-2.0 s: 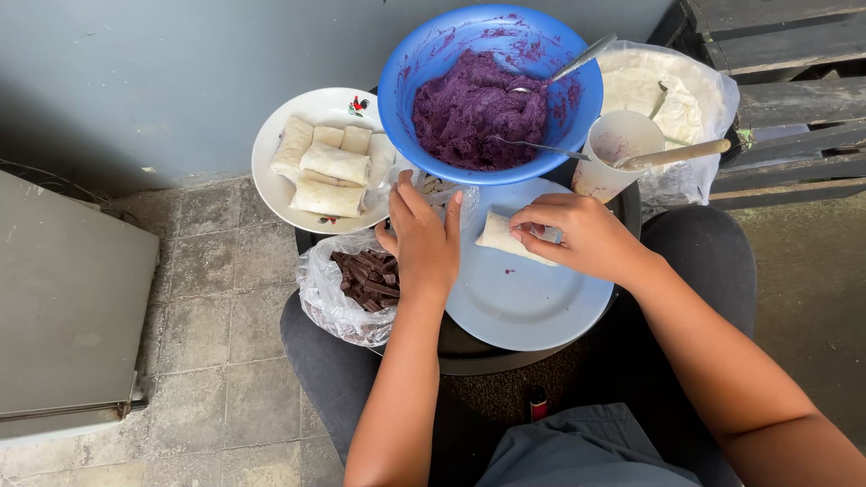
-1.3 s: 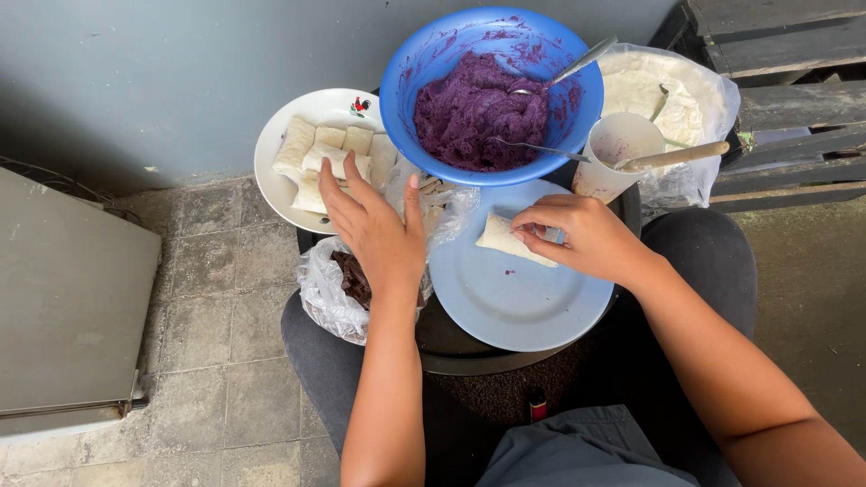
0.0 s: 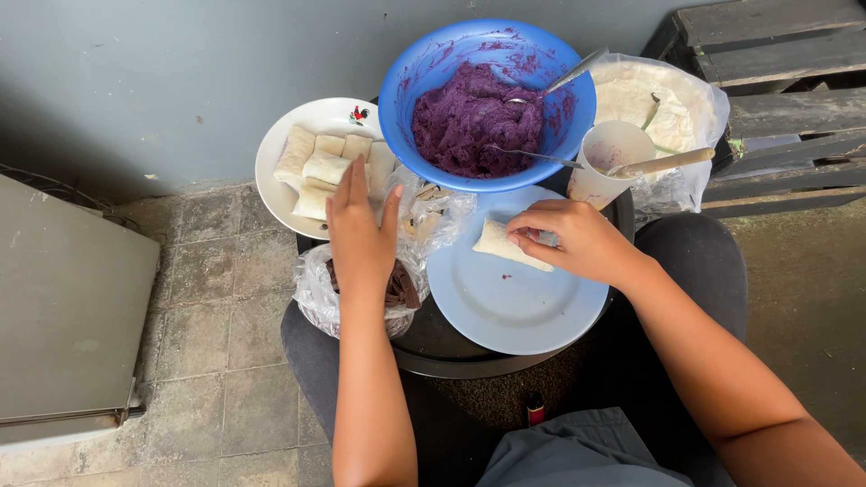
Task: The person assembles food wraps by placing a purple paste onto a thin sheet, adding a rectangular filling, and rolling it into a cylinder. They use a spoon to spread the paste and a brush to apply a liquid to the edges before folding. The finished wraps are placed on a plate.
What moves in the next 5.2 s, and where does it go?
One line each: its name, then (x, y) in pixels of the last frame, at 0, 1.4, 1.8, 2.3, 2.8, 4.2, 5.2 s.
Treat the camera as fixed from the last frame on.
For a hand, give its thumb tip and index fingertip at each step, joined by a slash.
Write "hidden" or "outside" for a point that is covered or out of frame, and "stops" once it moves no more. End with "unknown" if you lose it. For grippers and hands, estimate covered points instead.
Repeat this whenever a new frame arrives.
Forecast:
rolled white wrap: (511, 245) (514, 244) (516, 244) (514, 248) (511, 242) (505, 229) (331, 116)
left hand: (400, 184)/(362, 158) (447, 192)/(448, 169) (488, 225)/(503, 212) (489, 252)/(506, 238) (475, 211)/(485, 199) (441, 189)/(455, 179) (349, 177)/(321, 150)
right hand: (514, 240)/(509, 237) (513, 235)/(511, 235) (525, 230)/(518, 225) (526, 248)/(520, 237) (518, 260)/(510, 231) (515, 218)/(490, 209) (338, 126)/(325, 107)

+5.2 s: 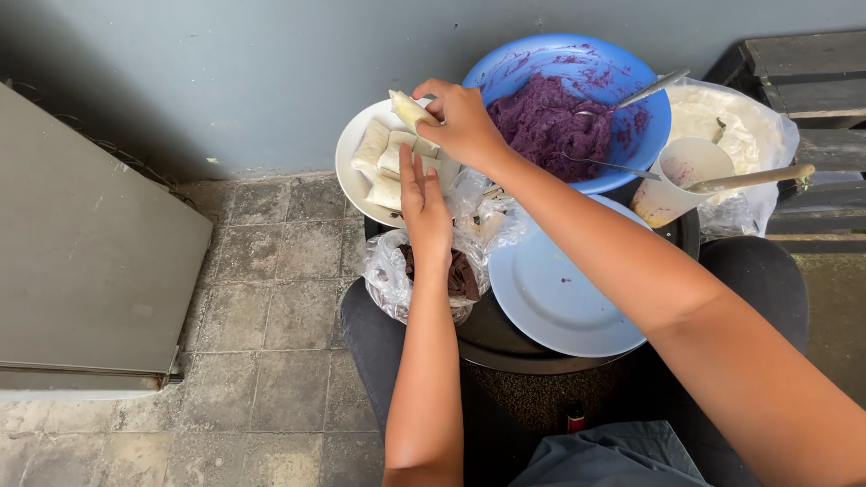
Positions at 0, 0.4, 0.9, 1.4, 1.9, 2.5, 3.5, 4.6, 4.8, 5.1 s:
rolled white wrap: (415, 115) (411, 135) (424, 140) stops
thin round wrapper sheet: hidden hidden hidden hidden hidden hidden (720, 141) (862, 328) (773, 313) (602, 257)
left hand: (428, 172)/(401, 146) (420, 176)/(386, 153) (429, 178)/(406, 146) (525, 197)/(548, 179) (570, 230)/(590, 226) (569, 233)/(586, 226) (564, 235)/(583, 227) (574, 228)/(587, 218) (602, 278)/(608, 214) (571, 235)/(561, 235)
right hand: (422, 124)/(411, 106) (420, 136)/(414, 134) (510, 179)/(498, 184) (581, 251)/(573, 249) outside (699, 163)/(680, 159) (698, 150)/(698, 151) outside/(846, 250) (790, 258)/(784, 289) (641, 186)/(641, 197)

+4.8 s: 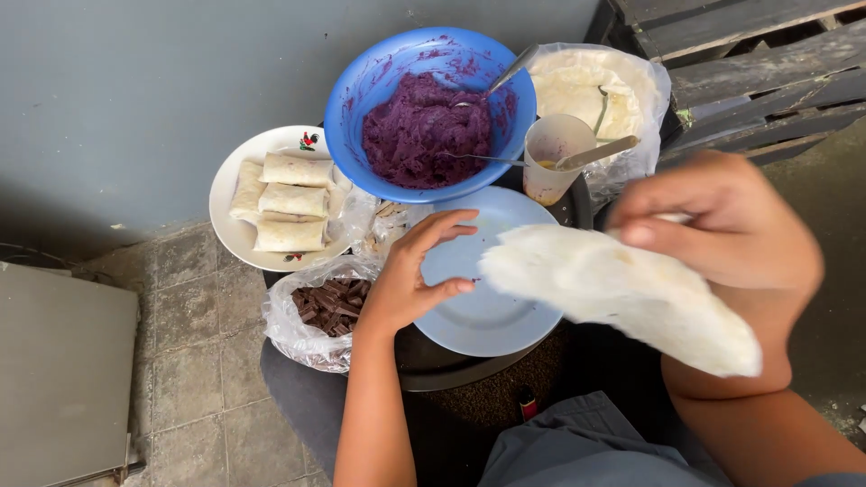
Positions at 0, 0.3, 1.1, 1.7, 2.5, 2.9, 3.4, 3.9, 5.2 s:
thin round wrapper sheet: (622, 291) (483, 257) (487, 266) (483, 260) (478, 275) (480, 277) (480, 277) (482, 283) (472, 266)
left hand: (480, 283)/(475, 215) (450, 242)/(443, 242) (429, 248)/(425, 222) (453, 285)/(455, 268) (422, 250)/(423, 232) (424, 259)/(418, 232) (424, 258)/(422, 237) (446, 263)/(437, 232) (432, 278)/(435, 215)
right hand: (621, 236)/(630, 263) (495, 181)/(503, 189) (522, 208)/(503, 204) (503, 312)/(505, 295) (488, 246)/(483, 250) (481, 232)/(456, 210) (461, 229)/(446, 203) (462, 242)/(445, 230) (482, 245)/(487, 208)

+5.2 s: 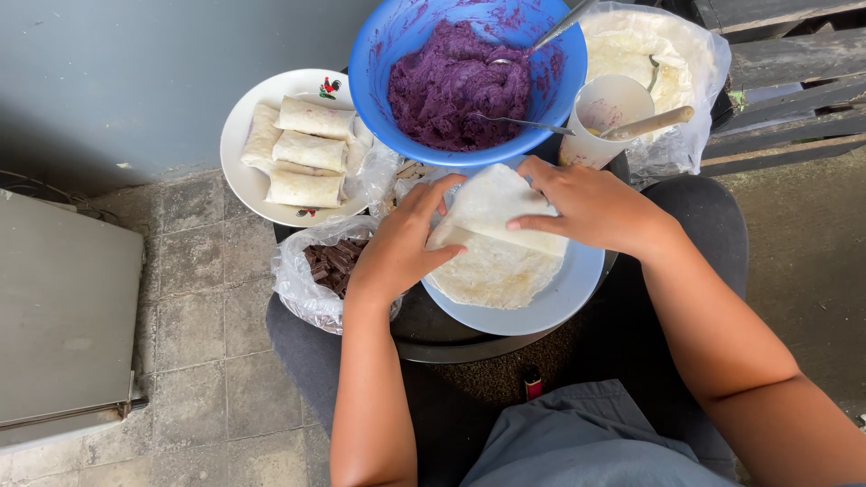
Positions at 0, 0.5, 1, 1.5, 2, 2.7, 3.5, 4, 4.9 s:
thin round wrapper sheet: (497, 239) (505, 265) (510, 240) stops
long thin metal spoon: (522, 122) (522, 122) (522, 122) (522, 122) (522, 122) (505, 129) (513, 127) (515, 132) (518, 105)
left hand: (453, 249)/(462, 181) (446, 236)/(463, 187) (450, 216)/(451, 183) (459, 269)/(467, 228) (461, 229)/(472, 209) (429, 178)/(429, 164) (411, 178)/(421, 163) stops
right hand: (511, 218)/(518, 179) (569, 234)/(538, 197) (576, 206)/(572, 208) (543, 314)/(540, 291) (509, 256)/(510, 249) (504, 139)/(492, 137) (521, 101)/(511, 123) (559, 100)/(534, 135) (580, 103)/(547, 108)

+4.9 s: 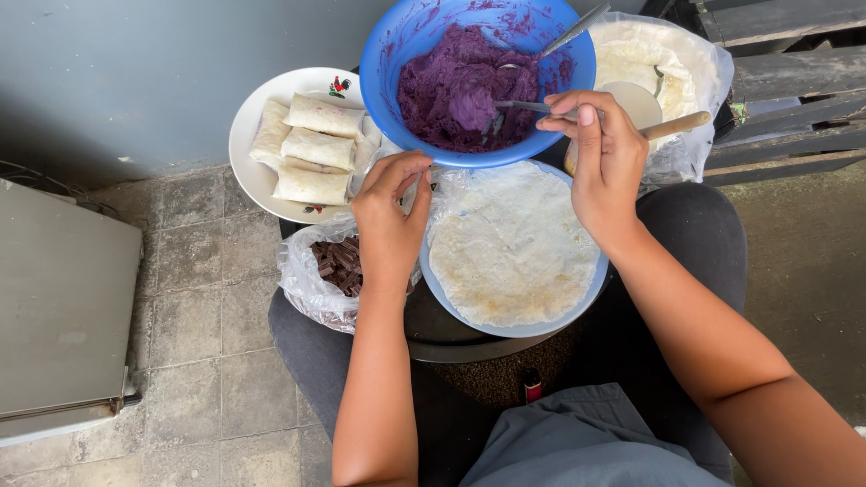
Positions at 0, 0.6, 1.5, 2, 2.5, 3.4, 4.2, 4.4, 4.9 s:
long thin metal spoon: (530, 107) (511, 135) (520, 131) (528, 134) (536, 120) (540, 125) (566, 198) (568, 216) (579, 228)
left hand: (425, 176)/(432, 162) (425, 177)/(433, 161) (424, 176)/(432, 161) (423, 176)/(432, 162) (423, 175)/(429, 160) (424, 177)/(432, 161) (444, 181)/(446, 169) (463, 218)/(472, 209) (463, 273)/(475, 222)
right hand: (593, 106)/(559, 110) (548, 122)/(531, 136) (563, 113)/(534, 133) (583, 111)/(551, 138) (607, 106)/(573, 123) (635, 112)/(594, 127) (668, 151)/(631, 164) (635, 158)/(612, 160) (640, 159)/(622, 185)

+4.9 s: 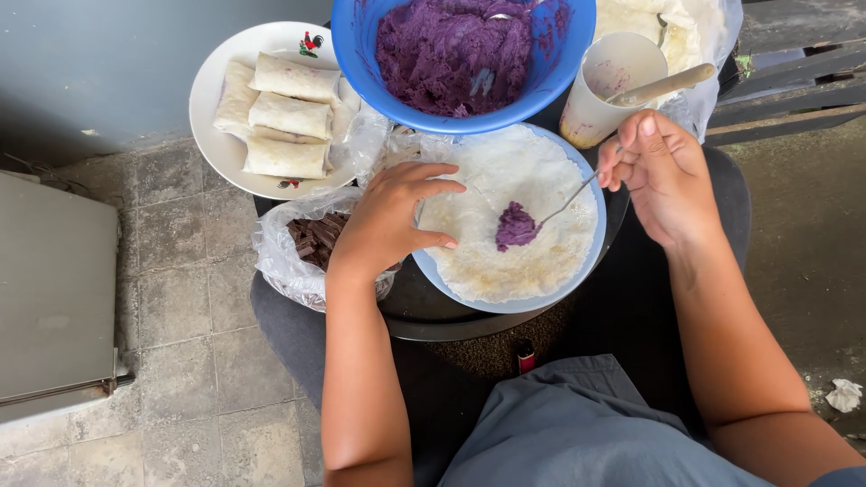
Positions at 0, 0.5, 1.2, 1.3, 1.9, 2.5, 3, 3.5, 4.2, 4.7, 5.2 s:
long thin metal spoon: (575, 196) (575, 197) (591, 176) (573, 178) (585, 184) (581, 196) (577, 190) (574, 190) (560, 197) (598, 194) (597, 197)
right hand: (644, 118)/(623, 148) (619, 128)/(605, 143) (665, 114)/(651, 132) (644, 124)/(627, 138) (656, 140)/(650, 147) (644, 150)/(630, 162) (635, 136)/(623, 152) (619, 138)/(611, 153) (621, 166)/(604, 173) (693, 146)/(661, 154) (664, 146)/(649, 161)

